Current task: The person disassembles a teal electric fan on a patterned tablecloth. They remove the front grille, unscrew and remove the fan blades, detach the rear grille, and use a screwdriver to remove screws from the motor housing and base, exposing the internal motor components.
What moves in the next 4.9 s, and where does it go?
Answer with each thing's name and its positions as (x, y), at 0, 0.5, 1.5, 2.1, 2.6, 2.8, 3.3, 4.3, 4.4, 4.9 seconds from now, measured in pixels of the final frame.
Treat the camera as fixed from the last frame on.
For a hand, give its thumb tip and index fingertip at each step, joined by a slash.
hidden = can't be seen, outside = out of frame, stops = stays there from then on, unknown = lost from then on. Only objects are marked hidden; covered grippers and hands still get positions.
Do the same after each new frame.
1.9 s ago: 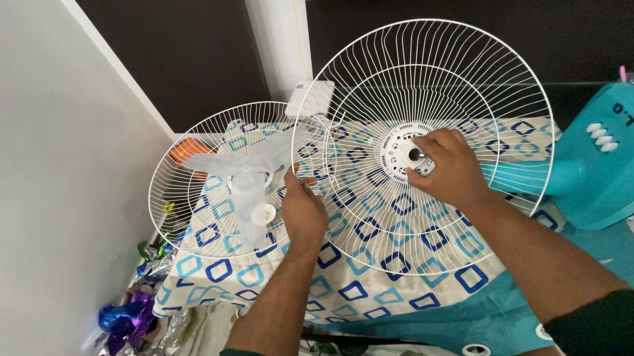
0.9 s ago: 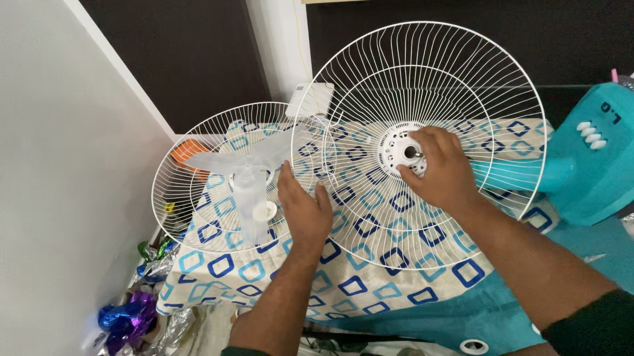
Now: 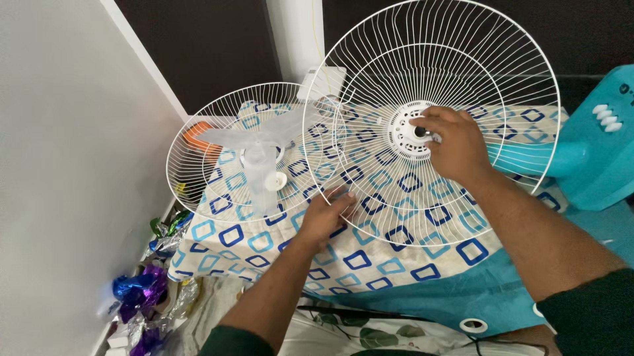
left hand: (353, 196)/(349, 189) (351, 193)/(358, 179) (352, 203)/(358, 180) (352, 202)/(354, 182) (350, 202)/(353, 181) (351, 203)/(354, 182) (351, 202)/(355, 182) (352, 202)/(357, 181) (351, 197)/(355, 183) (334, 217)/(317, 212)
right hand: (432, 147)/(415, 125) (408, 150)/(428, 121) (427, 150)/(409, 139) (416, 153)/(411, 128) (424, 149)/(410, 131) (406, 151)/(416, 122) (408, 152)/(420, 122) (405, 157)/(411, 125) (410, 156)/(405, 128) (418, 155)/(403, 134)

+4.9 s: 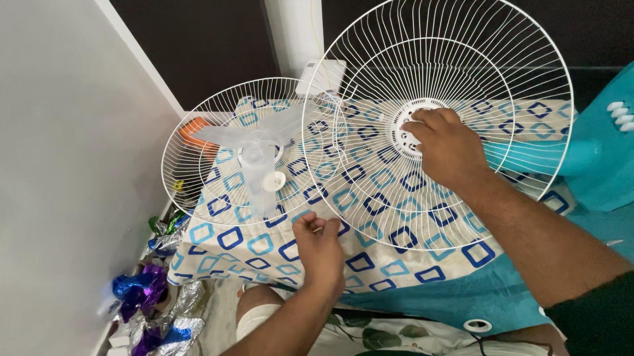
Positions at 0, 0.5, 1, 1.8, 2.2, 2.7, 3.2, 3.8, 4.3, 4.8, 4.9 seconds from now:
left hand: (334, 214)/(318, 209) (331, 144)/(278, 106) (310, 142)/(303, 115) stops
right hand: (421, 149)/(406, 128) (423, 148)/(406, 127) (409, 149)/(418, 112) (419, 149)/(410, 124) (435, 141)/(404, 131) (414, 147)/(415, 117) (429, 143)/(408, 133) (412, 150)/(421, 114) (434, 147)/(415, 144) (416, 150)/(421, 112) (426, 148)/(410, 121)

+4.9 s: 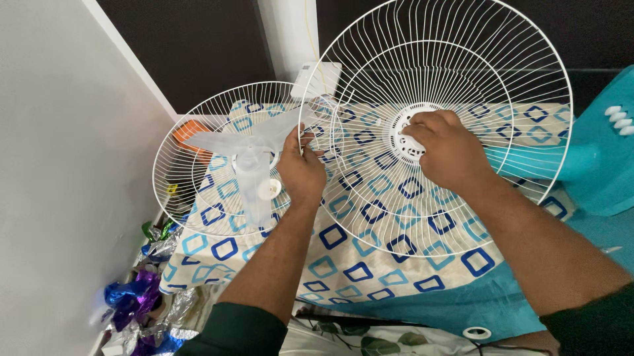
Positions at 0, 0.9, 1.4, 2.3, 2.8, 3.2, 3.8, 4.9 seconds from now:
right hand: (425, 157)/(409, 130) (409, 154)/(426, 121) (427, 159)/(413, 153) (413, 157)/(427, 120) (408, 157)/(423, 116) (426, 150)/(403, 137) (425, 156)/(411, 128) (415, 163)/(408, 135)

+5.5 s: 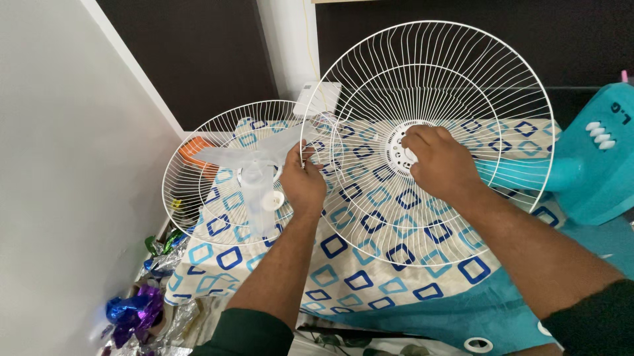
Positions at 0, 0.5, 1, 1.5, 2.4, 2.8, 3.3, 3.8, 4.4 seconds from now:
white wire rear fan grille: (419, 147) (416, 149) (415, 151) (413, 152) (422, 175) (400, 160) (289, 125) (254, 157) (253, 161)
white plastic lock nut: (412, 153) (484, 151) (610, 161) hidden hidden hidden hidden hidden (556, 207)
left hand: (308, 161)/(303, 142) (307, 161)/(302, 144) (305, 163)/(301, 145) (304, 165)/(300, 147) (307, 164)/(316, 161) (285, 175)/(296, 171) (208, 188)/(214, 185) (195, 213)/(195, 211) (202, 199)/(153, 208)
right hand: (417, 165)/(405, 142) (478, 150)/(481, 139) (602, 152)/(617, 146) (625, 153)/(627, 152) (613, 157)/outside (611, 169)/(622, 163) (613, 198)/(610, 204) (599, 194)/(601, 203) (521, 193)/(545, 210)

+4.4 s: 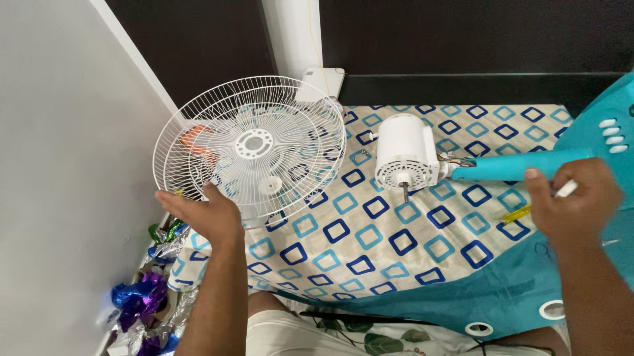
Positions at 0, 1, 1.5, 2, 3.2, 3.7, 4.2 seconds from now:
white plastic lock nut: (566, 189) (387, 230) (253, 191) (254, 197) stops
left hand: (205, 181)/(156, 190) (385, 233)/(388, 215) (255, 187)/(249, 172) (369, 209)/(368, 203) (405, 185)/(411, 198) (410, 188)/(410, 202) (400, 191)/(412, 201)
right hand: (530, 175)/(554, 192) (401, 247)/(401, 210) (426, 255)/(423, 246) (461, 251)/(444, 231) (478, 231)/(488, 211) (506, 225)/(509, 219) (510, 222)/(508, 205)

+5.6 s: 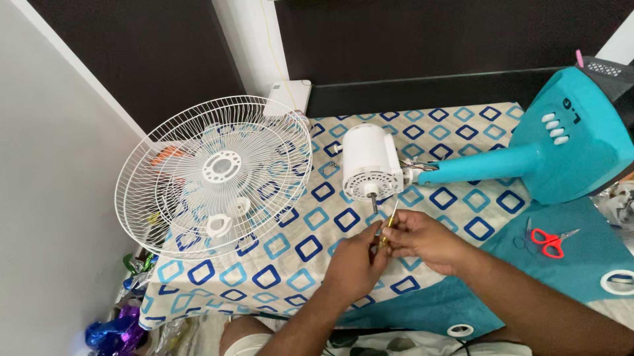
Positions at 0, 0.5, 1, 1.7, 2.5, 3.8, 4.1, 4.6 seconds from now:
yellow screwdriver: (387, 228) (311, 228) (314, 224) stops
left hand: (387, 250)/(385, 221) (318, 236)/(308, 217) (376, 218)/(369, 211) (378, 198)/(386, 206) (373, 196)/(361, 171) (370, 197)/(367, 177) (358, 195)/(355, 179) (363, 191)/(360, 172)
right hand: (385, 228)/(381, 231) (418, 212)/(411, 214) (432, 217)/(429, 214) (435, 210)/(432, 211) (424, 198)/(431, 192) (398, 186)/(407, 168) (381, 207)/(377, 220) (383, 194)/(382, 210)

